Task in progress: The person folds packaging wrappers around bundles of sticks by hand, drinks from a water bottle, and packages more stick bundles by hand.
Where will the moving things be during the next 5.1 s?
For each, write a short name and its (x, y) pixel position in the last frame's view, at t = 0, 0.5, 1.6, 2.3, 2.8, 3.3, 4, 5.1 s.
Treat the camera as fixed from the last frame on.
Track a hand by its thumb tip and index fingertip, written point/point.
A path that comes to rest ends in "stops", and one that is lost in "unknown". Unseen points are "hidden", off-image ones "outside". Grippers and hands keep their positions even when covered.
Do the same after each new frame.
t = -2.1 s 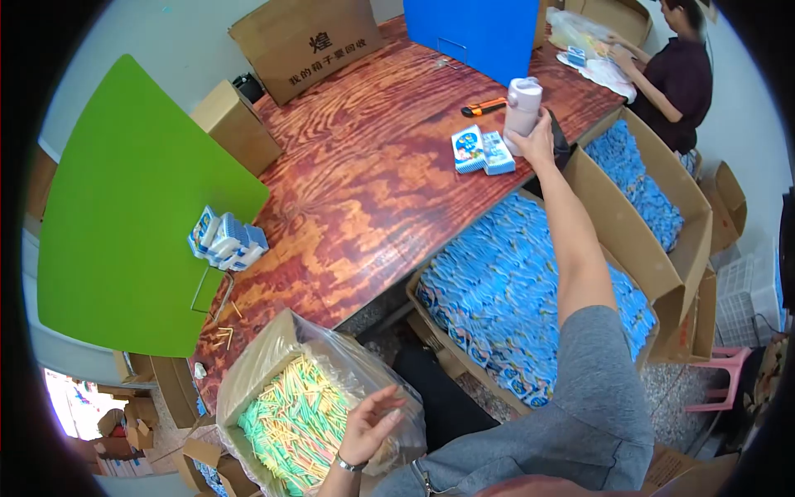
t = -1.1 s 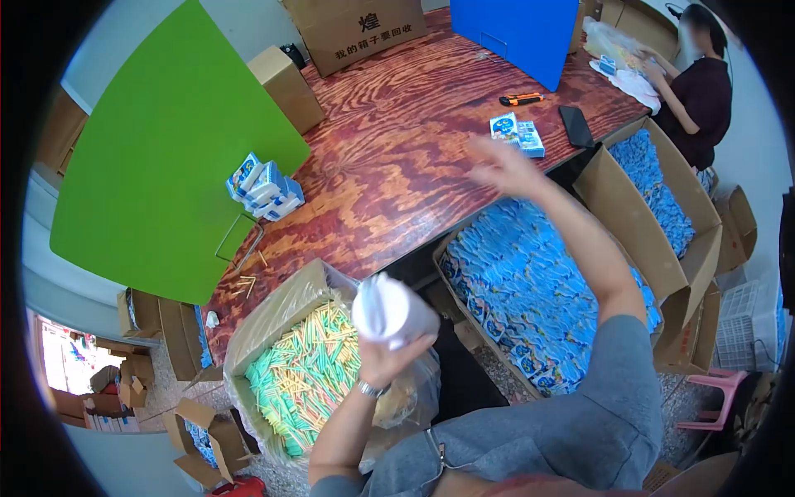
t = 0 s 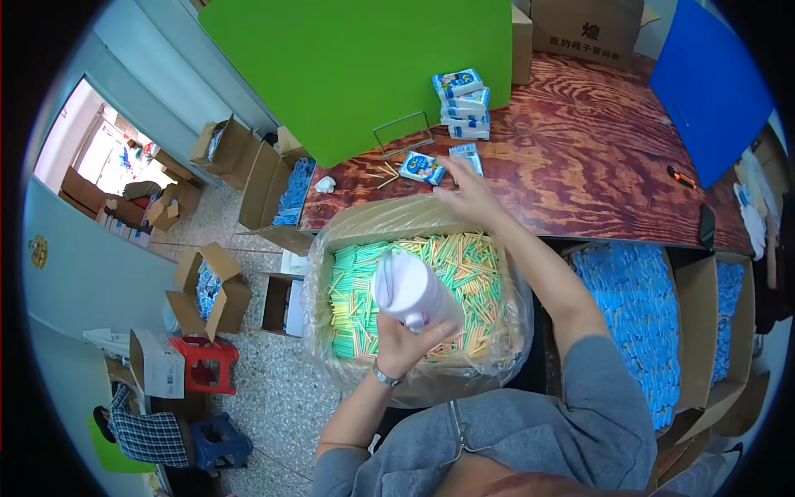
pink flip-top water bottle: (417, 293) (434, 292) (448, 358) outside outside outside outside outside
left hand: (453, 326)/(421, 283) (448, 336)/(391, 256) (332, 311)/(435, 298) outside outside outside outside outside
right hand: (437, 196)/(443, 154) (433, 343)/(442, 263) (443, 393)/(457, 320) (451, 465)/(508, 479) (444, 489)/outside outside (437, 458)/(462, 459) outside

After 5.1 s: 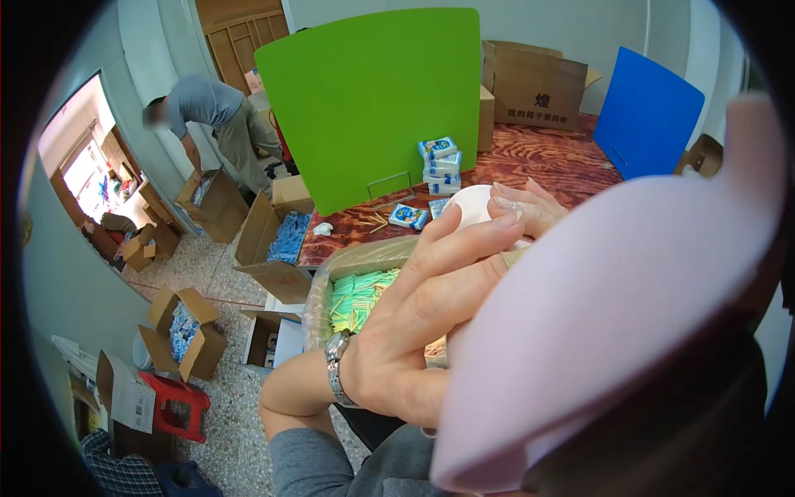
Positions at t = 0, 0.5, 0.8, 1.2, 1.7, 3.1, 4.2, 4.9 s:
pink flip-top water bottle: (540, 317) (538, 330) (521, 359) (438, 302) (440, 294) (358, 205) stops
bundle of blue and white wrappers: (439, 209) (439, 209) (439, 209) (439, 209) (439, 209) (439, 209) (447, 205) (376, 325)
left hand: (488, 366)/(505, 374) (483, 348)/(499, 356) (490, 356)/(491, 303) (459, 342)/(425, 267) (449, 332)/(427, 260) (364, 189)/(337, 165) (359, 204)/(331, 188) (390, 333)/(377, 324)
right hand: (488, 283)/(522, 287) (476, 287)/(502, 249) (461, 328)/(476, 264) (445, 338)/(455, 257) (439, 337)/(443, 263) (440, 237)/(442, 203) (449, 217)/(454, 206) (390, 315)/(389, 311)

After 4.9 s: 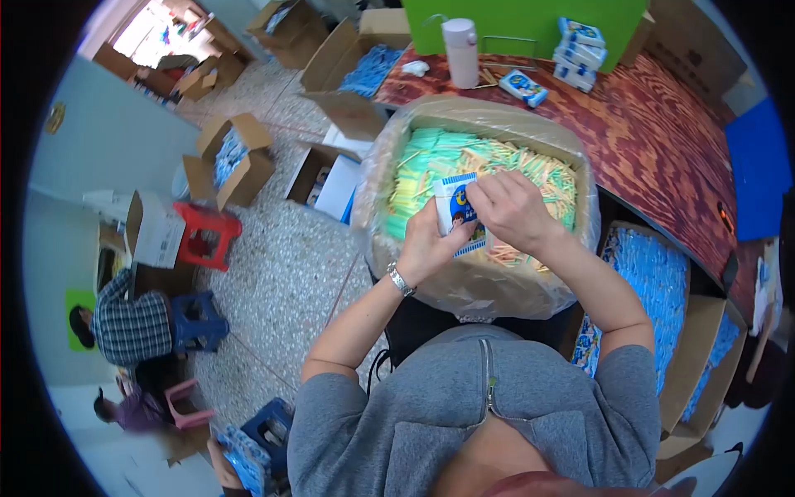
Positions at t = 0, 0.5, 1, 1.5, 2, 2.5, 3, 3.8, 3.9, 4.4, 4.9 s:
bundle of blue and white wrappers: (460, 212) (384, 332) (356, 267) (371, 252) (375, 213) (378, 182) (353, 210) (355, 213) (344, 214) (343, 212) (353, 224)
left hand: (469, 224)/(457, 205) (387, 342)/(382, 324) (337, 290)/(348, 272) (363, 252)/(358, 244) (396, 226)/(347, 199) (452, 304)/(452, 241) (345, 226)/(351, 206) (353, 221)/(340, 206) (337, 222)/(329, 206) (362, 222)/(359, 199) (326, 222)/(354, 201)
right hand: (480, 203)/(481, 198) (330, 249)/(322, 244) (359, 269)/(349, 238) (370, 234)/(382, 211) (386, 210)/(398, 191) (393, 155)/(403, 140) (376, 221)/(377, 172) (380, 220)/(377, 184) (377, 229)/(370, 184) (396, 234)/(376, 201) (398, 230)/(386, 198)

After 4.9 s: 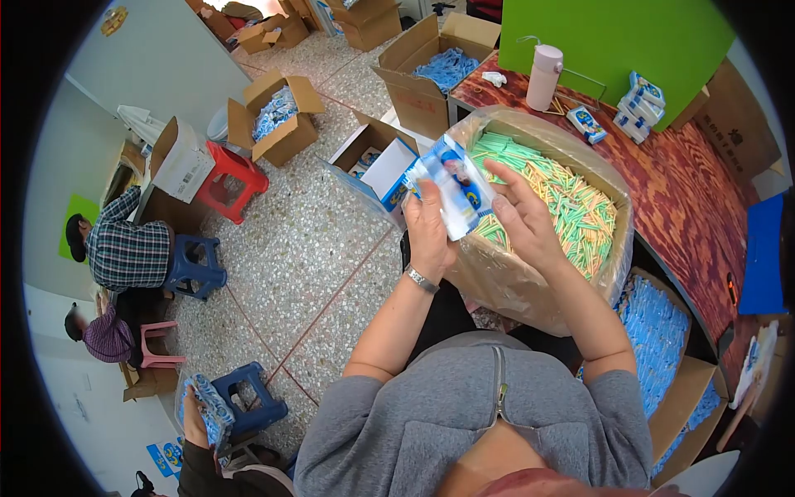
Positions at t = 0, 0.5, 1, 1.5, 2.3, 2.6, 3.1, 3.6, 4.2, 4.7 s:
bundle of blue and white wrappers: (450, 186) (450, 186) (466, 188) (489, 178) (544, 167) (549, 226) (557, 246) stops
left hand: (418, 178)/(446, 169) (408, 183)/(443, 178) (449, 176)/(456, 177) (492, 218)/(455, 177) (480, 221)/(478, 190) (500, 233)/(508, 215) (546, 269)/(553, 253) (547, 234)/(548, 214) (514, 233)/(499, 240) (507, 247)/(487, 253)
right hand: (492, 204)/(483, 174) (456, 225)/(469, 174) (468, 202)/(497, 162) (495, 180)/(491, 165) (551, 172)/(545, 162) (556, 223)/(555, 214) (570, 232)/(584, 210) (578, 213)/(579, 210) (529, 205)/(519, 194) (500, 187)/(490, 182)

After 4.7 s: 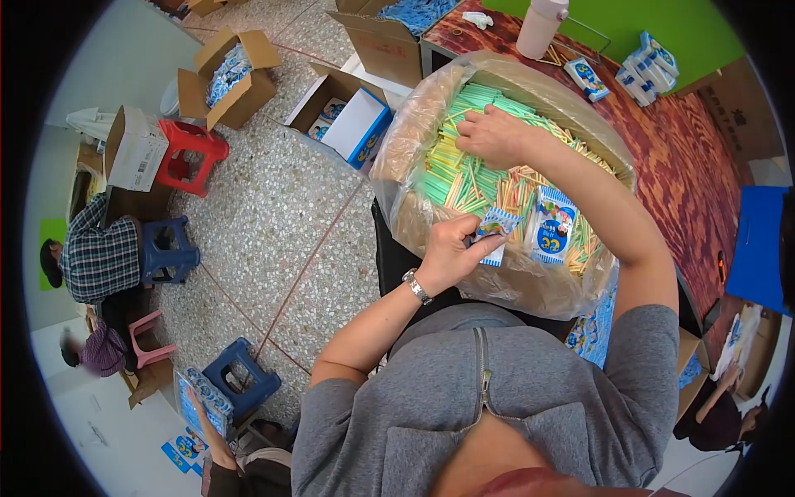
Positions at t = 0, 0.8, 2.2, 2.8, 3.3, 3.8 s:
single blue and white wrapper: (494, 236) (492, 231) (417, 162) (414, 165) (484, 179) (492, 177)
small bunch of colored sticks: hidden hidden (451, 185) (478, 159) (532, 152) (514, 169)
left hand: (500, 240)/(474, 244) (495, 233)/(473, 239) (417, 153)/(415, 143) (419, 162)/(419, 153) (489, 188)/(471, 182) (492, 186)/(480, 175)
right hand: (489, 154)/(477, 147) (482, 154)/(485, 151) (470, 197)/(475, 185) (478, 179)/(476, 171) (531, 172)/(540, 160) (532, 187)/(543, 167)

